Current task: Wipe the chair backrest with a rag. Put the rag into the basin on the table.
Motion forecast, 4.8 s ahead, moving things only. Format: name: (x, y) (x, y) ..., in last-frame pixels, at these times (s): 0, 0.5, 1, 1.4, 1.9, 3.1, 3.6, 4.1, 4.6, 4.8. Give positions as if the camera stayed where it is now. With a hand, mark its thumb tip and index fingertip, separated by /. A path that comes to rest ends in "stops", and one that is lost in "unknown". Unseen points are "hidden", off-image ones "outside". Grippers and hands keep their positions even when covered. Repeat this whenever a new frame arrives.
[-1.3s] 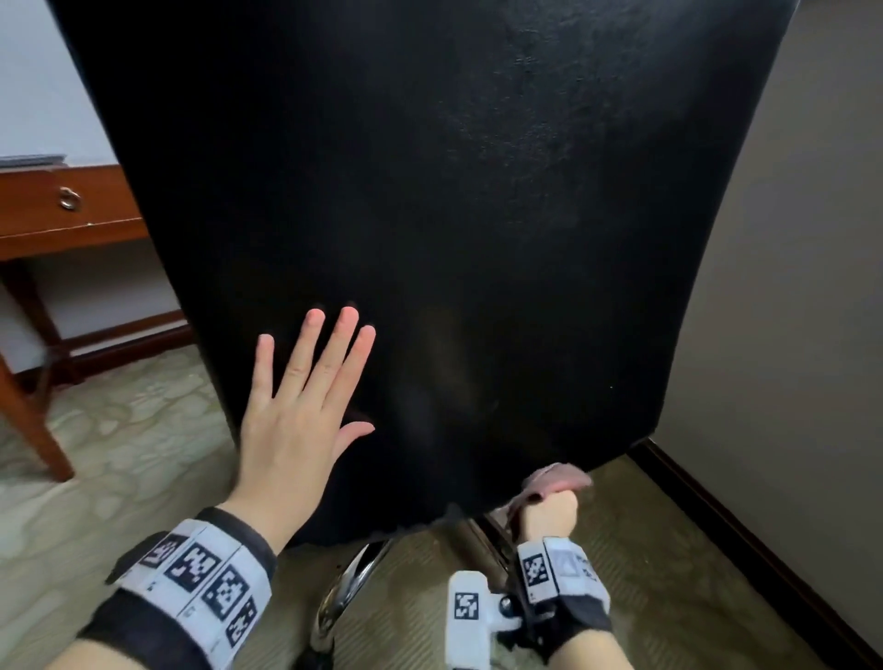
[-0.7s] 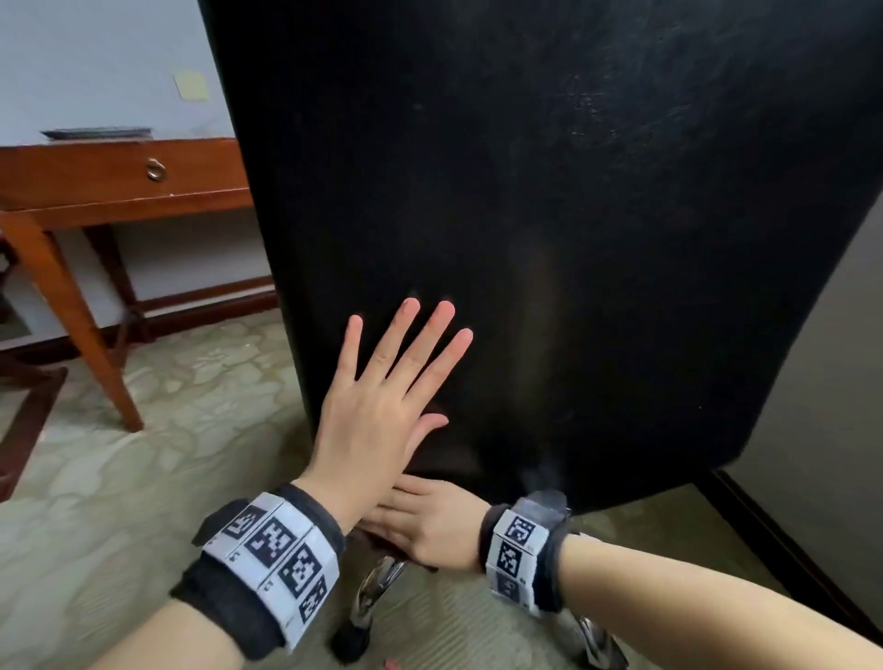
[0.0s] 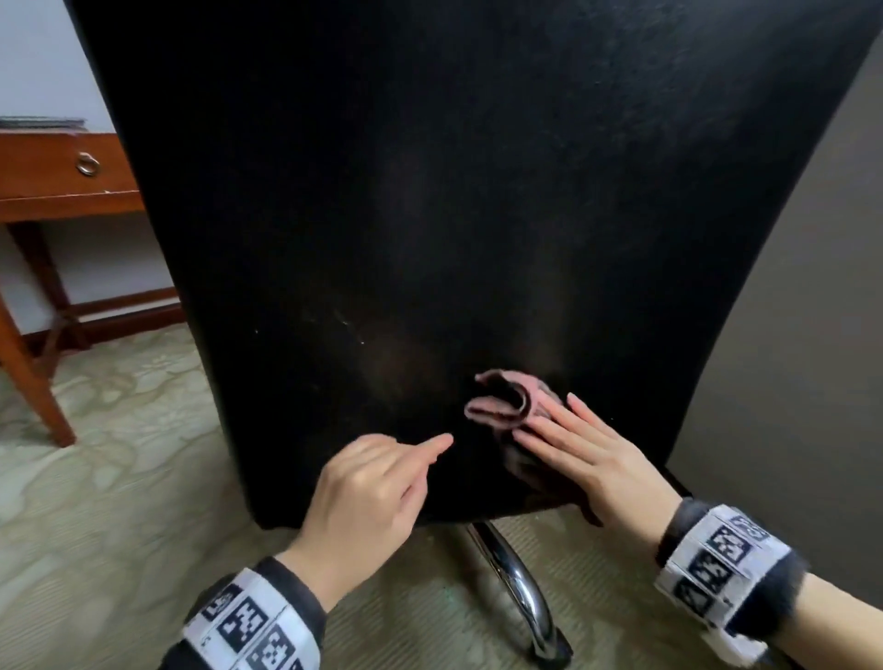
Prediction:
dusty pink rag: (524, 426) (513, 464) (542, 473) (530, 447) (614, 304) outside outside outside outside outside
left hand: (426, 463)/(451, 433) (539, 456)/(528, 463) (552, 475)/(549, 421) (550, 456)/(524, 388) (630, 313)/(531, 283) outside outside outside outside outside
right hand: (549, 452)/(514, 423) (520, 510)/(501, 424) (583, 472)/(585, 382) (558, 449)/(557, 373) (629, 262)/(606, 278) outside outside outside outside outside

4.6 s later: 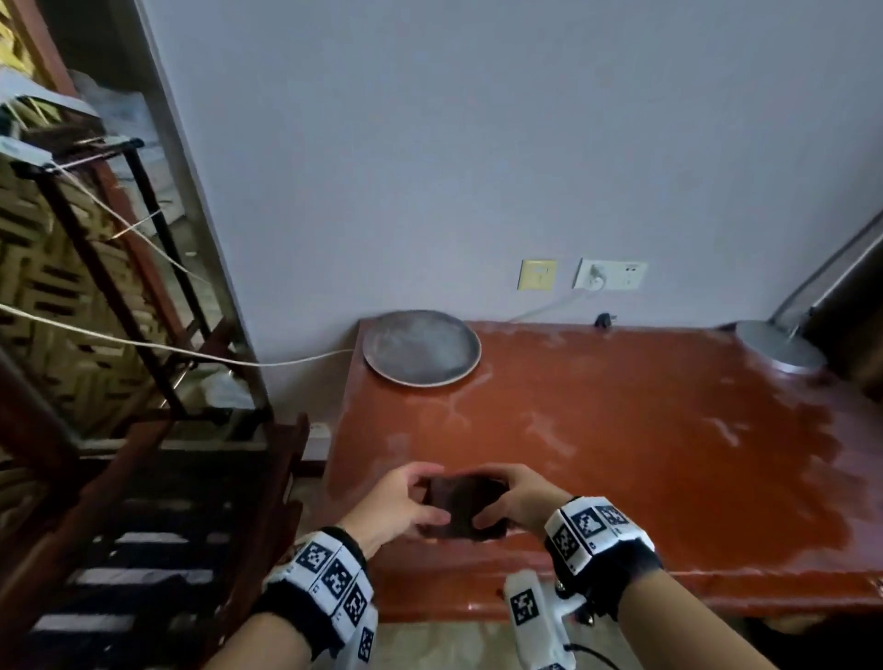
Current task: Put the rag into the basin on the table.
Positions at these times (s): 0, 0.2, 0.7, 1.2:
dusty pink rag: (462, 504) (457, 415) (430, 358) (431, 366)
left hand: (448, 518)/(448, 470) (434, 419)/(425, 390) (417, 367)/(416, 346) (424, 370)/(423, 354)
right hand: (482, 524)/(455, 477) (467, 428)/(454, 391) (443, 369)/(433, 347) (439, 367)/(430, 355)

